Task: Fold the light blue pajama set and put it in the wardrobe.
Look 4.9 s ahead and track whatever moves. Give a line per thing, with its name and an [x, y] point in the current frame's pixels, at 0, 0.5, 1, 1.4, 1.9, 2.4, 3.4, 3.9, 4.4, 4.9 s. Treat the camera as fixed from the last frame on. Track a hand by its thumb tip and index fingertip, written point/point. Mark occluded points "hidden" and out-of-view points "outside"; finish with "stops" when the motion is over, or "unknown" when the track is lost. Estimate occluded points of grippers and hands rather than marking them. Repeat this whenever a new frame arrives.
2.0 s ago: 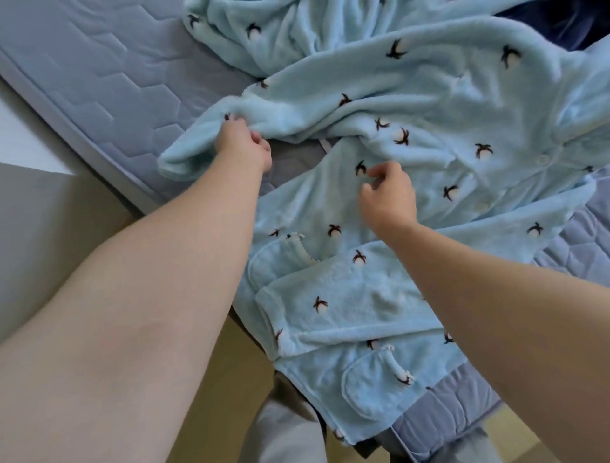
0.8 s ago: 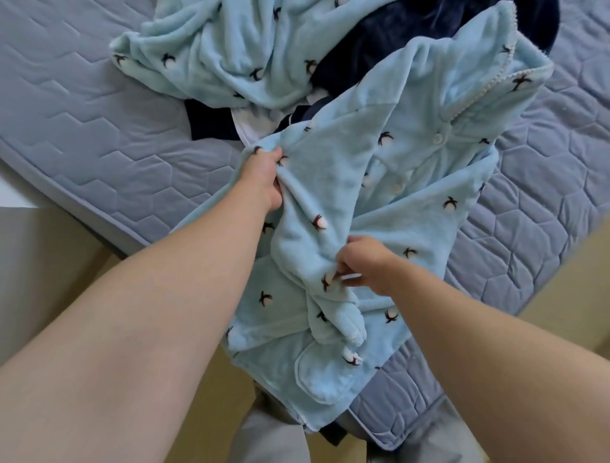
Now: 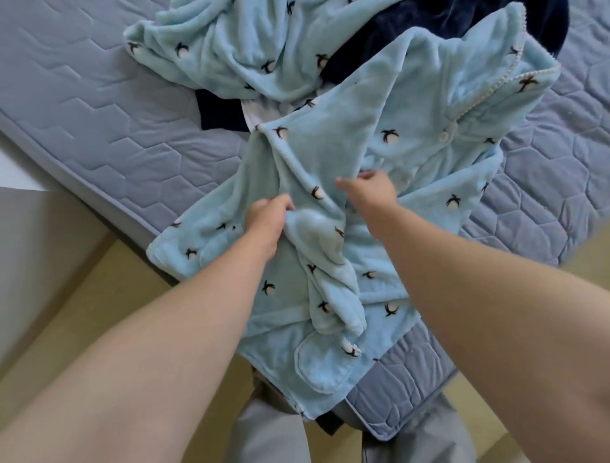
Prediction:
light blue pajama top: [357, 205] [350, 210] [350, 217] [348, 222] [345, 228] [347, 229] [365, 216] [365, 206] [365, 202] [361, 202]
left hand: [293, 205]/[291, 209] [295, 235]/[297, 245] [293, 286]/[296, 284] [299, 335]/[279, 321] [286, 321]/[269, 328] [274, 276]/[262, 280] [282, 133]/[276, 140] [278, 123]/[278, 135] [281, 139]/[279, 143] [284, 151]/[278, 152]
right hand: [336, 182]/[350, 186] [298, 267]/[302, 270] [316, 314]/[317, 310] [317, 350]/[327, 339] [319, 327]/[327, 321] [339, 297]/[341, 300] [363, 175]/[359, 190] [391, 92]/[386, 117] [381, 60]/[390, 50] [388, 41]/[397, 27]

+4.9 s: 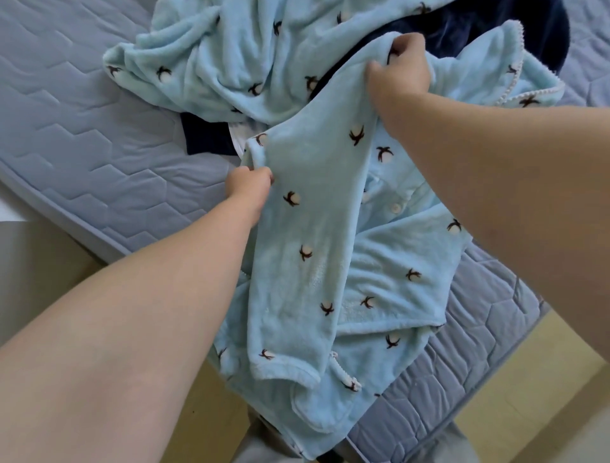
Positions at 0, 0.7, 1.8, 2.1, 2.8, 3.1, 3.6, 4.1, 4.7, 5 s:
light blue pajama top: [357, 229] [355, 234] [400, 226] [402, 223] [355, 282] [307, 299] [292, 291] [283, 294] [309, 301] [317, 305]
left hand: [274, 177]/[268, 176] [230, 314]/[222, 300] [386, 77]/[384, 45] [378, 66]/[368, 38] [336, 103]/[318, 123] [239, 267]/[239, 244] [257, 316]/[238, 298] [213, 340]/[204, 338] [270, 212]/[291, 178] [284, 199]/[288, 195]
right hand: [381, 62]/[390, 48] [347, 279]/[356, 269] [486, 199]/[492, 195] [498, 209]/[504, 206] [422, 268]/[433, 246] [350, 360]/[335, 330] [297, 346]/[279, 310] [266, 368]/[245, 339] [370, 282]/[386, 244] [380, 325]/[391, 298]

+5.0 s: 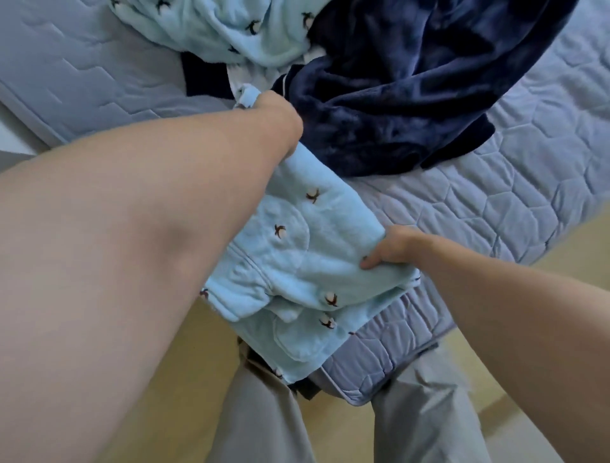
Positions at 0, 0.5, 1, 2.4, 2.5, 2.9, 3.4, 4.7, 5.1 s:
light blue pajama top: [300, 243] [335, 205] [271, 243] [264, 249] [260, 252] [246, 268] [261, 285] [285, 269] [215, 215]
left hand: [274, 139]/[279, 135] [281, 82]/[289, 71] [187, 216]/[187, 180] [216, 244]/[259, 253] [221, 249]/[256, 254] [217, 281]/[227, 269] [220, 267]/[235, 275] [291, 257]/[305, 238] [214, 245]/[235, 234]
right hand: [358, 267]/[373, 246] [432, 215]/[443, 201] [339, 350]/[330, 308] [259, 244]/[287, 238] [256, 242]/[286, 237] [231, 247]/[264, 242] [263, 262]/[278, 262] [346, 298]/[344, 249] [236, 162]/[222, 177]

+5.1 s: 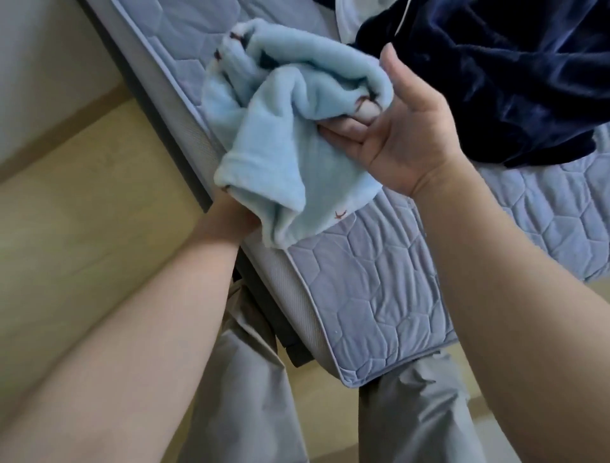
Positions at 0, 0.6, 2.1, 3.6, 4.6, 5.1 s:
light blue pajama top: [291, 134] [318, 132] hidden hidden hidden hidden
left hand: [266, 172]/[290, 168] [284, 91]/[268, 109] unknown
right hand: [369, 65]/[328, 84] [341, 72]/[371, 105] unknown

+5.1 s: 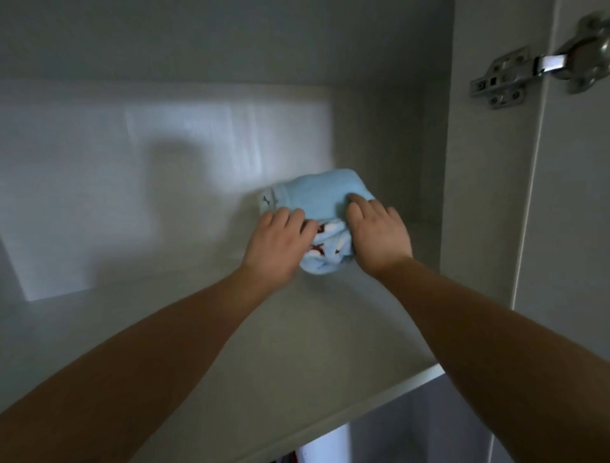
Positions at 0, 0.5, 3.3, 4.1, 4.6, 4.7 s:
light blue pajama top: [321, 215] [324, 253] [322, 229] [330, 238] [330, 238] hidden
left hand: [293, 247]/[300, 236] [321, 199]/[317, 191] [326, 269]/[319, 230] [333, 272]/[328, 279] unknown
right hand: [359, 235]/[353, 209] [333, 223]/[336, 226] [347, 260]/[347, 259] [389, 260]/[393, 275] unknown

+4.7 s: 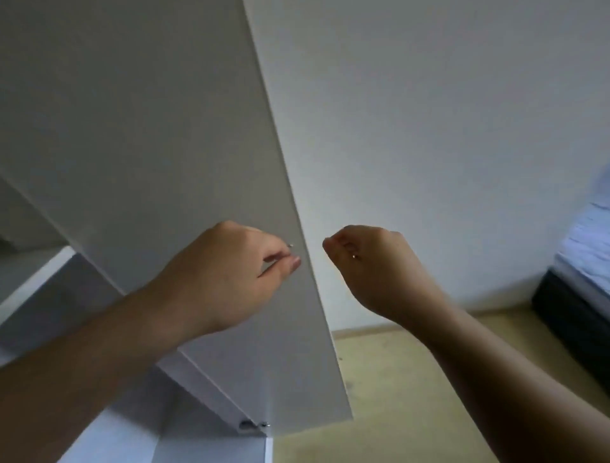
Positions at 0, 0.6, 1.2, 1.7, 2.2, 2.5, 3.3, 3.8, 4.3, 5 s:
left hand: [296, 255]/[280, 265] outside outside outside outside outside outside outside outside outside
right hand: [327, 238]/[325, 251] outside outside outside outside outside outside outside outside outside

